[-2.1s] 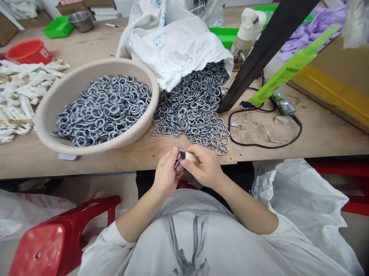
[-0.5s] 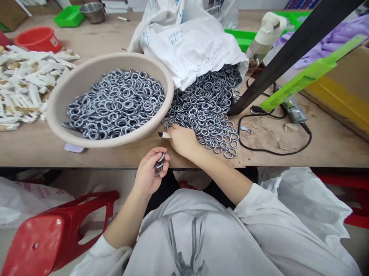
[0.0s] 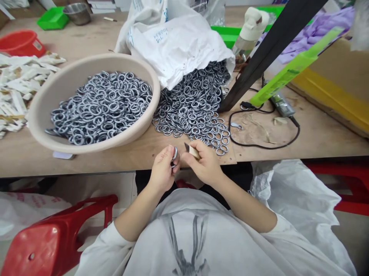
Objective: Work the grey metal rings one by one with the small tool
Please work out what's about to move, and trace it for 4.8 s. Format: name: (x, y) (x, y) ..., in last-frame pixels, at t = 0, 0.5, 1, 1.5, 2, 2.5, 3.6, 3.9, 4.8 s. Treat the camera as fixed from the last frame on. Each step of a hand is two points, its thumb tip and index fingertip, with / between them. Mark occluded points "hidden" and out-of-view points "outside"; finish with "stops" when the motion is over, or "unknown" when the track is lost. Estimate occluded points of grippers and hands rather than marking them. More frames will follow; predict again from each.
small knife with cream handle: (192, 151) (180, 160) (174, 149) (179, 127) (191, 137) (192, 133) (182, 157) (187, 139) (184, 148)
small bunch of grey metal rings: (172, 164) (173, 168) (163, 168) (153, 160) (162, 158) (171, 156) (175, 169) (169, 171) (177, 168)
grey metal ring: (175, 153) (176, 155) (166, 162) hidden hidden hidden hidden hidden hidden
grey metal ring: hidden hidden hidden hidden (184, 140) (176, 142) (177, 152) (173, 157) hidden
left hand: (176, 145)/(174, 158) (177, 147)/(175, 162) (166, 154)/(165, 166) (157, 146)/(160, 148) (182, 142)/(184, 150) (176, 140)/(175, 148) (181, 148)/(177, 163) (178, 155)/(176, 167) (181, 149)/(180, 162)
right hand: (179, 156)/(184, 156) (175, 162)/(183, 169) (163, 148)/(169, 148) (178, 129)/(180, 133) (185, 138)/(184, 143) (185, 136)/(184, 138) (178, 158)/(188, 164) (183, 140)/(188, 141) (180, 149)/(178, 150)

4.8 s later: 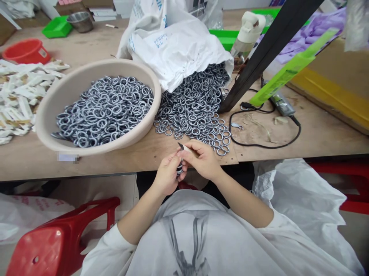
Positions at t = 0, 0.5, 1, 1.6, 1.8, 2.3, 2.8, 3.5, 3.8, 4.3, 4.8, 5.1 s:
small knife with cream handle: (186, 149) (185, 159) (177, 136) (193, 141) (191, 147) (190, 144) (189, 151) (185, 140) (188, 148) (186, 156) stops
grey metal ring: hidden hidden hidden (182, 146) (180, 149) (180, 152) (183, 158) hidden hidden hidden hidden hidden
grey metal ring: hidden hidden hidden hidden hidden hidden hidden (177, 145) (179, 152) stops
left hand: (183, 150)/(182, 162) (186, 153)/(182, 165) (121, 111)/(124, 104) (183, 142)/(182, 156) (188, 147)/(186, 157) (183, 147)/(180, 158) (188, 153)/(182, 164) (168, 144)/(167, 141) (179, 145)/(180, 155) (182, 146)/(180, 156) (182, 148)/(178, 161) (182, 147)/(179, 159)
right hand: (182, 150)/(180, 151) (183, 156)/(191, 163) (177, 138)/(179, 136) (183, 142)/(181, 142) (181, 151)/(181, 146) (184, 146)/(186, 153) (185, 149)/(195, 159) (183, 142)/(183, 146) (180, 151)/(181, 146) (182, 157)/(188, 161) (183, 158)/(191, 164) (181, 161)/(192, 166)

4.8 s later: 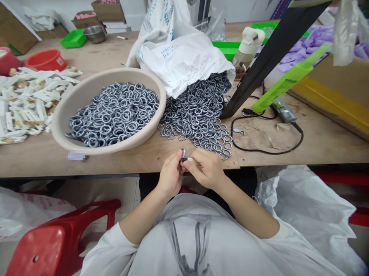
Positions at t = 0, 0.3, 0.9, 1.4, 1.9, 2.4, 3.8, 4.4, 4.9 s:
small knife with cream handle: (188, 159) (188, 160) (187, 154) (182, 139) (188, 151) (185, 159) (188, 149) (185, 157) (175, 136)
grey metal ring: (183, 153) (184, 154) (175, 159) (168, 163) hidden hidden hidden hidden hidden
grey metal ring: hidden hidden hidden hidden hidden hidden hidden (182, 152) (176, 160)
left hand: (185, 151)/(181, 163) (185, 150)/(181, 161) (183, 154)/(180, 170) (171, 155)/(174, 154) (182, 147)/(182, 161) (183, 148)/(180, 162) (183, 147)/(182, 157) (182, 147)/(178, 159) (177, 155)/(178, 164)
right hand: (186, 160)/(193, 167) (184, 163)/(194, 169) (177, 155)/(180, 155) (178, 140)/(178, 145) (178, 155)/(180, 152) (183, 160)/(194, 169) (177, 155)/(179, 149) (182, 162)/(193, 168) (171, 140)/(173, 135)

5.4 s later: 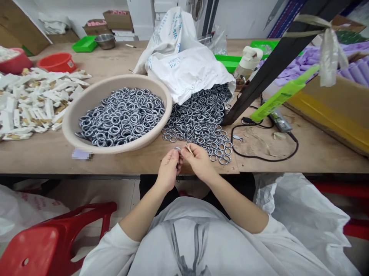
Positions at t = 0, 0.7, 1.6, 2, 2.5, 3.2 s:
small knife with cream handle: (190, 150) (187, 160) (203, 148) (206, 150) (201, 154) (193, 160)
left hand: (178, 148)/(180, 156) (186, 151)/(181, 164) unknown
right hand: (182, 148)/(181, 153) (183, 160)/(194, 167) (195, 144)/(198, 151) (197, 149)/(197, 151) unknown

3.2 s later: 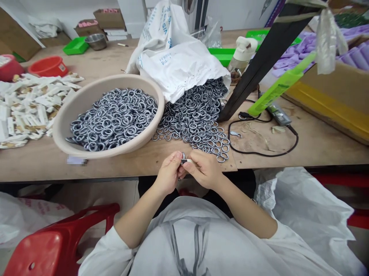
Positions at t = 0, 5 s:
small knife with cream handle: (187, 160) (306, 162)

